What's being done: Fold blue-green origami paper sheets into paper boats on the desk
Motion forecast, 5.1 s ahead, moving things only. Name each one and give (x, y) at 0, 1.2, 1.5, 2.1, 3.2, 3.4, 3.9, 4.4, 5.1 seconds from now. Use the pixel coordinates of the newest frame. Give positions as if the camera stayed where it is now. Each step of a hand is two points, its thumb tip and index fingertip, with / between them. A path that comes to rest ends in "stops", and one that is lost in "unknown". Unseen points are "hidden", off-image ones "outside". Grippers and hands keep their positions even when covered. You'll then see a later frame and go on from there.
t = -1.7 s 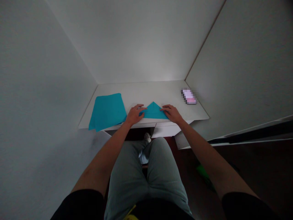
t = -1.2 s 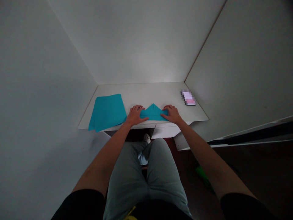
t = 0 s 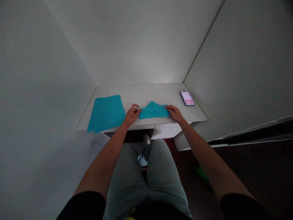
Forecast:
left hand: (142, 110)/(139, 108) (141, 107)/(138, 112) (141, 107)/(140, 106) (148, 111)/(146, 112) (143, 110)/(144, 108) (144, 111)/(145, 109) (146, 110)/(145, 112) stops
right hand: (167, 108)/(164, 108) (166, 108)/(168, 110) (167, 107)/(169, 107) (169, 106)/(170, 107) (166, 107)/(168, 108) (166, 107)/(168, 108) (165, 108)/(167, 108) (167, 110)/(166, 100) (166, 110)/(167, 103)

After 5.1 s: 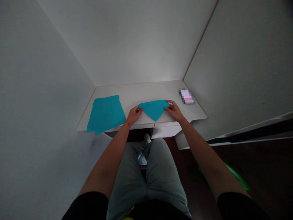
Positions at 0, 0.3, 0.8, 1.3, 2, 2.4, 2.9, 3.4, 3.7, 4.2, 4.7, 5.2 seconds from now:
left hand: (143, 109)/(142, 111) (143, 108)/(142, 107) (140, 111)/(143, 107) (144, 107)/(141, 108) (145, 110)/(143, 108) (144, 108)/(142, 109) (146, 111)/(144, 113) (149, 116)/(144, 112) (146, 113)/(148, 111) (145, 112)/(146, 108) (144, 111)/(143, 110) (150, 115)/(149, 109)
right hand: (164, 108)/(165, 102) (164, 108)/(165, 104) (165, 110)/(163, 105) (164, 108)/(166, 107) (163, 109)/(164, 106) (163, 109)/(165, 106) (161, 110)/(159, 106) (154, 114)/(150, 111) (156, 112)/(153, 112) (156, 111)/(157, 110) (154, 112)/(159, 113) (159, 107)/(157, 106)

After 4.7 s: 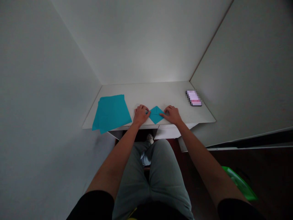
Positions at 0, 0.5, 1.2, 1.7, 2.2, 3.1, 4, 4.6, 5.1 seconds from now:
blue-green origami paper: (156, 114) (159, 112) (157, 110) (156, 107) (156, 108) (156, 111) (153, 110) (155, 109) (154, 104)
left hand: (149, 111)/(148, 111) (155, 116)/(154, 109) (151, 109)/(149, 109) (150, 112)/(148, 111) (151, 110)/(151, 109) (155, 114)/(152, 112) (152, 113)/(149, 106) (151, 108)/(150, 109) (145, 105)/(143, 108)
right hand: (160, 113)/(165, 114) (165, 108)/(162, 107) (162, 113)/(162, 106) (161, 109)/(161, 108) (160, 106)/(163, 106) (156, 111)/(156, 105) (157, 110)/(157, 107) (159, 107)/(159, 109) (162, 104)/(164, 108)

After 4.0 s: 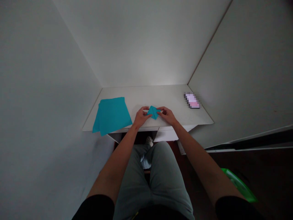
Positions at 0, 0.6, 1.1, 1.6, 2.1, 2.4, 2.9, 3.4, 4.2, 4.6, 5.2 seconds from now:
blue-green origami paper: (153, 112) (155, 111) (154, 107) (154, 109) (152, 107) (150, 107) (148, 106) (168, 98) (173, 94) stops
blue-green origami paper: (114, 114) (114, 114) (114, 114) (114, 114) (114, 114) (114, 114) (114, 114) (114, 114) (114, 114) (114, 114) (110, 109)
left hand: (152, 115)/(149, 108) (151, 110)/(150, 111) (145, 107)/(143, 111) (151, 111)/(149, 113) (149, 107)/(147, 112) (147, 106)/(145, 111) (144, 105)/(143, 108) (146, 106)/(145, 109) (149, 108)/(147, 109) (132, 121)/(130, 116) (108, 118)/(109, 117)
right hand: (157, 112)/(156, 109) (159, 110)/(159, 111) (162, 106)/(164, 110) (158, 111)/(160, 112) (160, 109)/(160, 106) (159, 110)/(160, 108) (156, 114)/(156, 113) (164, 106)/(163, 103) (158, 113)/(161, 107) stops

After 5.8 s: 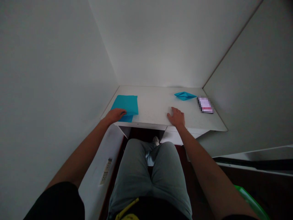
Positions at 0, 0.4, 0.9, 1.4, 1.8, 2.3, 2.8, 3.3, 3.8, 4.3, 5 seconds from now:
blue-green origami paper: (125, 105) (140, 101) (156, 98) (161, 107) (160, 115) (160, 114) (162, 111) (162, 116) (160, 114) (159, 114) (161, 117)
left hand: (126, 113)/(126, 114) (140, 96)/(142, 97) (153, 81)/(154, 77) (154, 106)/(152, 106) (150, 107)/(150, 105) (149, 108)/(149, 104) (150, 108)/(150, 107) (147, 106)/(151, 107) (152, 109)/(148, 102) (152, 110)/(152, 107) (160, 119)/(160, 113)
right hand: (169, 113)/(172, 107) (166, 112)/(172, 105) (169, 103)/(171, 105) (172, 105)/(174, 108) (172, 110)/(172, 111) (170, 112)/(170, 109) (174, 110)/(173, 110) (176, 110)/(173, 110) (168, 113)/(169, 110) (167, 116)/(168, 110) (165, 117)/(164, 114)

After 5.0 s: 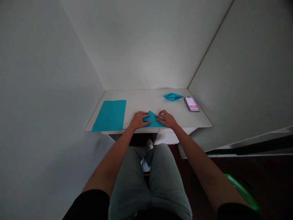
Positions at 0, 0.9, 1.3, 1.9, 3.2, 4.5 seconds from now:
blue-green origami paper: (152, 120) (151, 120) (152, 120) (152, 120) (151, 119) (153, 114)
left hand: (151, 122)/(151, 116) (151, 129)/(152, 120) (149, 123)/(150, 120) (147, 121)/(148, 117) (146, 115)/(143, 114) (139, 112)/(142, 110)
right hand: (156, 119)/(155, 117) (155, 121)/(155, 116) (155, 123)/(155, 116) (158, 116)/(158, 116) (164, 111)/(161, 114) (162, 112)/(163, 112)

